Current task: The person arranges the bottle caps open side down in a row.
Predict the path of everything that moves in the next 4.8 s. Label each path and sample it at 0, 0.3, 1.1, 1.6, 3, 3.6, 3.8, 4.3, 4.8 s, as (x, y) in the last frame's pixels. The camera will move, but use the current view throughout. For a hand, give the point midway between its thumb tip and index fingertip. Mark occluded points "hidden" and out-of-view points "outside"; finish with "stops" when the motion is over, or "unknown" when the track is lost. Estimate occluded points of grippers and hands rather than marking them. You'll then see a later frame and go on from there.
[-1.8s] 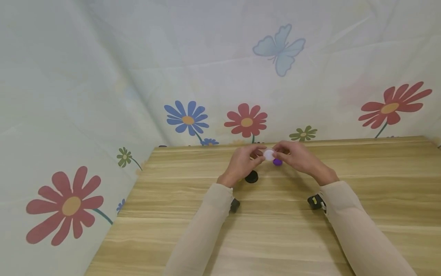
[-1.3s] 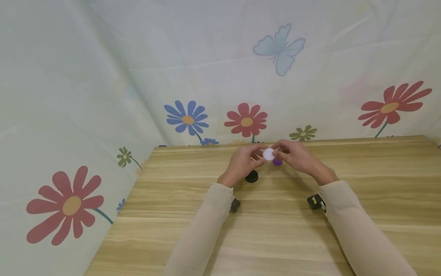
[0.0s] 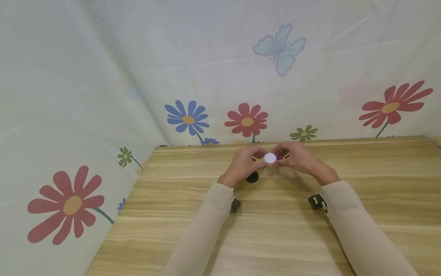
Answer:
white bottle cap: (270, 158) (270, 161) (269, 167) (268, 170) (268, 174) stops
left hand: (263, 159) (264, 162) (263, 168) (263, 171) (263, 175) (263, 175) (263, 176) (263, 162) (267, 155)
right hand: (267, 159) (267, 162) (266, 169) (267, 171) (267, 174) (266, 175) (267, 175) (269, 164) (277, 156)

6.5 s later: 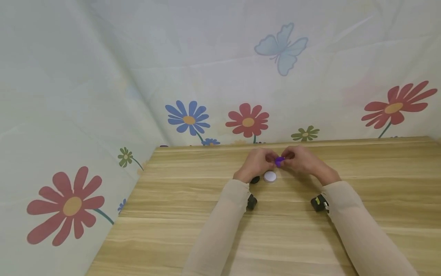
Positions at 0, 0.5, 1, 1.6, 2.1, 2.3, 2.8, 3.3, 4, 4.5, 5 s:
purple bottle cap: (279, 161) (278, 158) (280, 157) (279, 155) (278, 155) (278, 156) (279, 156) (279, 161) (283, 166) (283, 170) (284, 173)
left hand: (271, 161) (270, 158) (272, 157) (272, 154) (272, 156) (272, 156) (272, 157) (273, 161) (276, 167) (276, 170) (276, 172)
right hand: (276, 160) (276, 157) (277, 158) (276, 155) (275, 154) (275, 156) (276, 157) (275, 162) (279, 168) (279, 172) (279, 173)

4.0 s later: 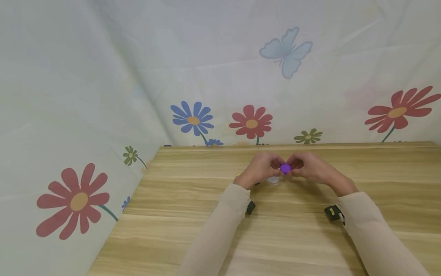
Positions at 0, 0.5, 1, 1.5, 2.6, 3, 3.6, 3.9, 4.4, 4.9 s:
purple bottle cap: (285, 168) (286, 172) (286, 174) (287, 175) stops
left hand: (279, 169) (278, 171) (279, 173) (280, 174) (281, 171) (283, 160) (291, 157) (292, 156) (293, 158) (291, 163)
right hand: (281, 169) (281, 173) (282, 174) (283, 176) (283, 173) (291, 162) (298, 158) (299, 158) (298, 160) (296, 164)

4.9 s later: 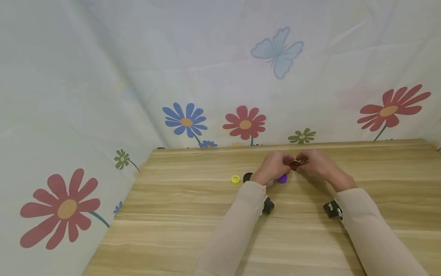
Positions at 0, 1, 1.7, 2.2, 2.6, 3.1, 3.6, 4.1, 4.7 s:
brown bottle cap: (294, 164) (292, 160) (293, 161) (293, 161) (295, 162) (295, 165) (295, 170) (296, 174) (295, 176)
left hand: (285, 163) (284, 160) (286, 159) (286, 161) (287, 164) (288, 166) (288, 171) (288, 174) (287, 175)
right hand: (290, 164) (288, 161) (290, 159) (289, 161) (289, 164) (290, 167) (290, 173) stops

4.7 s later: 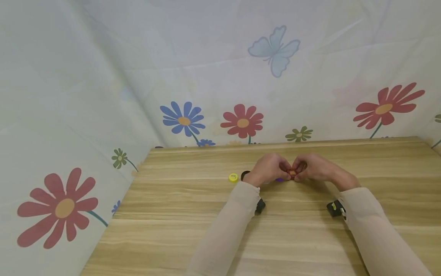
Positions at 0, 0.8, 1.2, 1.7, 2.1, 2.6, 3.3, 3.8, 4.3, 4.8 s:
left hand: (285, 173) (288, 164) (293, 158) (298, 157) (298, 157) (297, 159) (297, 163) (297, 161) stops
right hand: (288, 174) (288, 167) (297, 159) (303, 155) (303, 157) (304, 159) (303, 163) (301, 159) stops

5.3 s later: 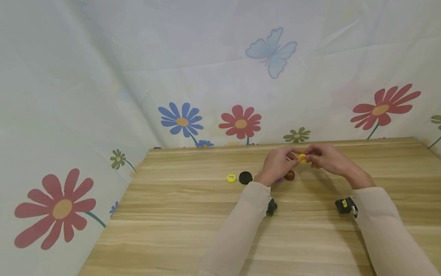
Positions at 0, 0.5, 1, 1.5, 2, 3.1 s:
golden yellow bottle cap: (302, 158) (302, 159) (302, 161) (302, 164) (301, 168) (301, 173)
left hand: (294, 156) (294, 158) (294, 161) (294, 165) (293, 168) (294, 173)
right hand: (298, 156) (298, 157) (297, 162) (297, 166) (297, 169) (297, 174)

